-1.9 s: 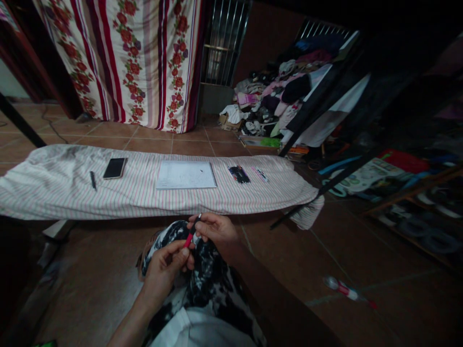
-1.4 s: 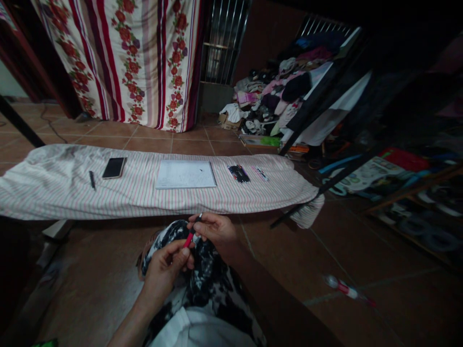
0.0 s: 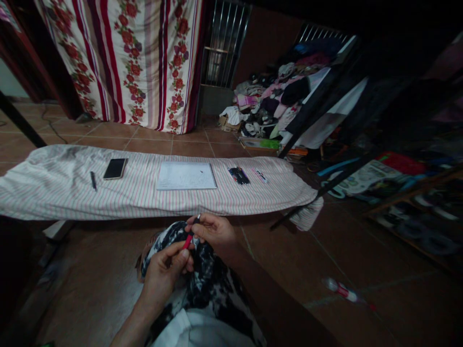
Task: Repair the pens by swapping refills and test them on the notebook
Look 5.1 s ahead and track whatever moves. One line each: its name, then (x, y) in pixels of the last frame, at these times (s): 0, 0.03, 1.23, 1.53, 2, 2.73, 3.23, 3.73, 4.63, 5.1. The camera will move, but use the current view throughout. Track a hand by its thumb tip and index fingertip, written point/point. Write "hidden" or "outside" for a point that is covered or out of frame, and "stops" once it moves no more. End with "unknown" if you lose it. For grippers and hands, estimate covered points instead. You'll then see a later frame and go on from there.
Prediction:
pink and black pen: (188, 241) (188, 241) (191, 240) (194, 241) (195, 242) (181, 216) (187, 188) (190, 172) stops
left hand: (193, 250)/(195, 247) (192, 249)/(195, 247) (194, 246)/(197, 248) (199, 249)/(202, 250) (200, 251)/(202, 251) (184, 217)/(188, 219) unknown
right hand: (190, 226)/(187, 223) (190, 226)/(186, 223) (198, 221)/(189, 223) (200, 220)/(193, 223) (200, 222)/(192, 225) (206, 205)/(202, 207) (206, 177)/(206, 179) (205, 168)/(202, 168) (203, 173)/(201, 173) (201, 165)/(200, 165)

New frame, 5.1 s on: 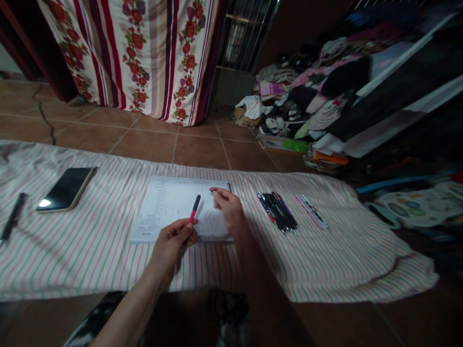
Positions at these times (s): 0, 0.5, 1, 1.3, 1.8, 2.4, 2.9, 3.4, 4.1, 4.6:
small pen tip cone: (212, 191) (214, 190) (210, 196) (209, 197) (207, 199) (204, 200) (204, 198) (204, 197) (205, 197) hidden
right hand: (213, 193)/(210, 190) (216, 191)/(215, 187) (213, 192)/(209, 189) (212, 194)/(208, 190) (208, 196)/(205, 192) (204, 198)/(203, 196) (203, 197)/(205, 202) (205, 197)/(200, 193) (206, 195)/(201, 195) (202, 198)/(204, 200)

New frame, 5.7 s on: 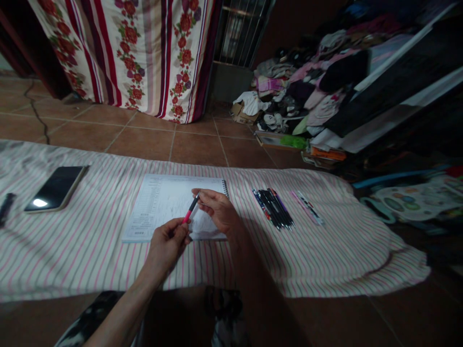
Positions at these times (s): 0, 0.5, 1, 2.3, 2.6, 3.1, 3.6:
pink and black pen: (187, 217) (188, 218) (187, 217) (189, 219) (189, 218) (186, 218) (178, 211)
small pen tip cone: (198, 196) (197, 197) (197, 196) (197, 198) (197, 198) (196, 198) (184, 191)
left hand: (194, 224)/(192, 223) (194, 225)/(192, 223) (194, 224)/(192, 222) (196, 226)/(193, 225) (195, 225)/(192, 225) (189, 226)/(188, 222) (184, 217)/(183, 221)
right hand: (199, 194)/(194, 193) (197, 195)/(195, 196) (197, 194)/(194, 195) (197, 196)/(193, 196) (196, 196)/(193, 195) (196, 195)/(194, 196) (192, 201)/(185, 189)

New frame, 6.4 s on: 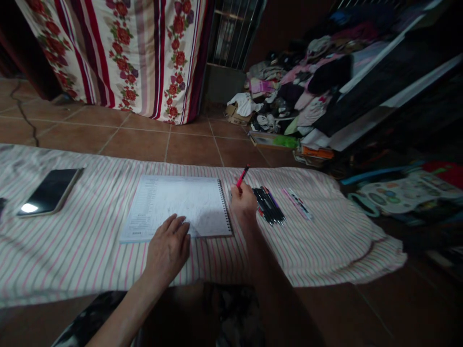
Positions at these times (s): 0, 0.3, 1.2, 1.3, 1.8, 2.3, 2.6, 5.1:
pink and black pen: (240, 181) (268, 188) (280, 201) (280, 201) (278, 201) (276, 200) (275, 198) (270, 198)
right hand: (236, 187)/(236, 185) (260, 191)/(268, 187) (283, 209)/(282, 205) (282, 209)/(281, 206) (280, 208)/(279, 206) (278, 207)/(276, 203) (274, 202)/(272, 197) (205, 192)/(200, 189)

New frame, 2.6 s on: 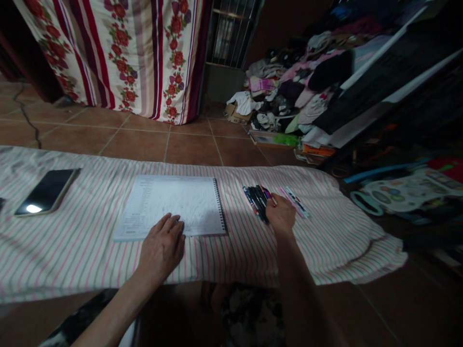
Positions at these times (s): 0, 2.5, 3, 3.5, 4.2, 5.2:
black pen: hidden hidden (138, 211) (136, 203) (156, 220) (160, 212)
right hand: (270, 200)/(269, 195) (200, 190)/(195, 188) (174, 199)/(170, 191) (170, 201)/(170, 202) (175, 196)/(172, 197) (177, 192)/(177, 193)

